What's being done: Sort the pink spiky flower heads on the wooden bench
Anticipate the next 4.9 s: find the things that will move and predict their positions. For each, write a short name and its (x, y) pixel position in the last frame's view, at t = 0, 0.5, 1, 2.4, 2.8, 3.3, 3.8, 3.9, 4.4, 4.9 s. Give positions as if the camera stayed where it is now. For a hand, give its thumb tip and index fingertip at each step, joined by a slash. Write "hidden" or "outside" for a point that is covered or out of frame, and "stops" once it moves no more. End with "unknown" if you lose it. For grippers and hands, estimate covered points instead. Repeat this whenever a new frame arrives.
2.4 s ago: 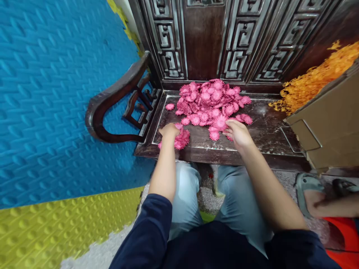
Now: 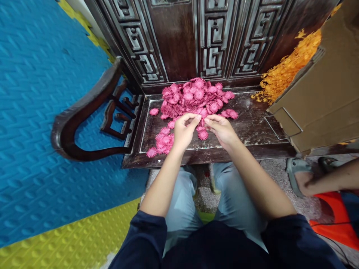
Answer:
left hand: (200, 117)/(201, 119) (198, 114)/(198, 118) (198, 117)/(197, 122) (180, 115)/(181, 114) (206, 123)/(204, 123) (202, 119)/(202, 119) (209, 125)/(204, 122) (207, 124)/(205, 122) (204, 120)/(205, 118) (204, 118)/(204, 116)

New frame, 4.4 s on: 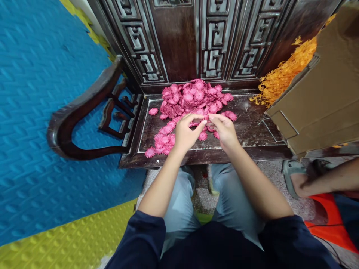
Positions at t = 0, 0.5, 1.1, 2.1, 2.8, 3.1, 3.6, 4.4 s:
stack of pink spiky flower heads: (206, 118) (204, 117) (201, 131) (201, 136) (203, 123) (204, 123) (201, 119) (205, 118)
left hand: (205, 121)/(205, 119) (205, 119)/(204, 117) (188, 113)/(188, 114) (190, 127)/(197, 125) (205, 124)/(201, 120) (209, 127)/(201, 121) (206, 126)/(192, 124) (192, 116)/(180, 119)
right hand: (209, 116)/(207, 116) (205, 120)/(205, 116) (199, 128)/(198, 126) (198, 138)/(199, 134) (202, 122)/(203, 122) (204, 122)/(205, 125) (202, 124)/(201, 125) (206, 119)/(208, 121)

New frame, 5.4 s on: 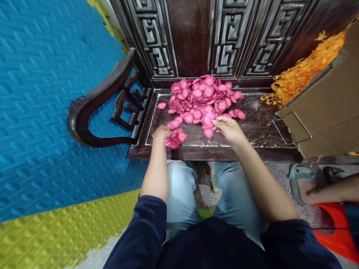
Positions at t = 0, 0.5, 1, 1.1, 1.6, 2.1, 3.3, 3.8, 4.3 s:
stack of pink spiky flower heads: (209, 120) (212, 115) (213, 116) (213, 116) (212, 115) (210, 117) (219, 114) (218, 117) (213, 119)
pink spiky flower head: hidden hidden hidden hidden hidden hidden (202, 112) (179, 124) hidden
left hand: (175, 132)/(172, 132) (212, 118)/(210, 115) (214, 120)/(213, 119) (213, 119)/(212, 119) (212, 119)/(208, 118) (213, 121)/(206, 114) (201, 109)/(192, 108) (176, 124)/(179, 122) (183, 116)/(183, 117)
right hand: (210, 121)/(213, 123) (212, 118)/(213, 120) (214, 119)/(214, 120) (213, 120)/(214, 119) (212, 119)/(214, 117) (210, 119)/(210, 120) (225, 113)/(226, 115) (222, 117)/(223, 118) (216, 119)/(218, 121)

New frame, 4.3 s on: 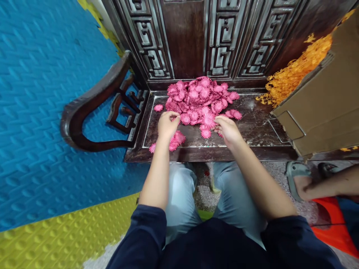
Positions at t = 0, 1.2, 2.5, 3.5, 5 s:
left hand: (180, 118)/(181, 118) (213, 117)/(205, 119) unknown
right hand: (214, 120)/(215, 121) (217, 116)/(215, 118) (215, 119)/(217, 122) (213, 118)/(213, 119) (206, 117)/(208, 121)

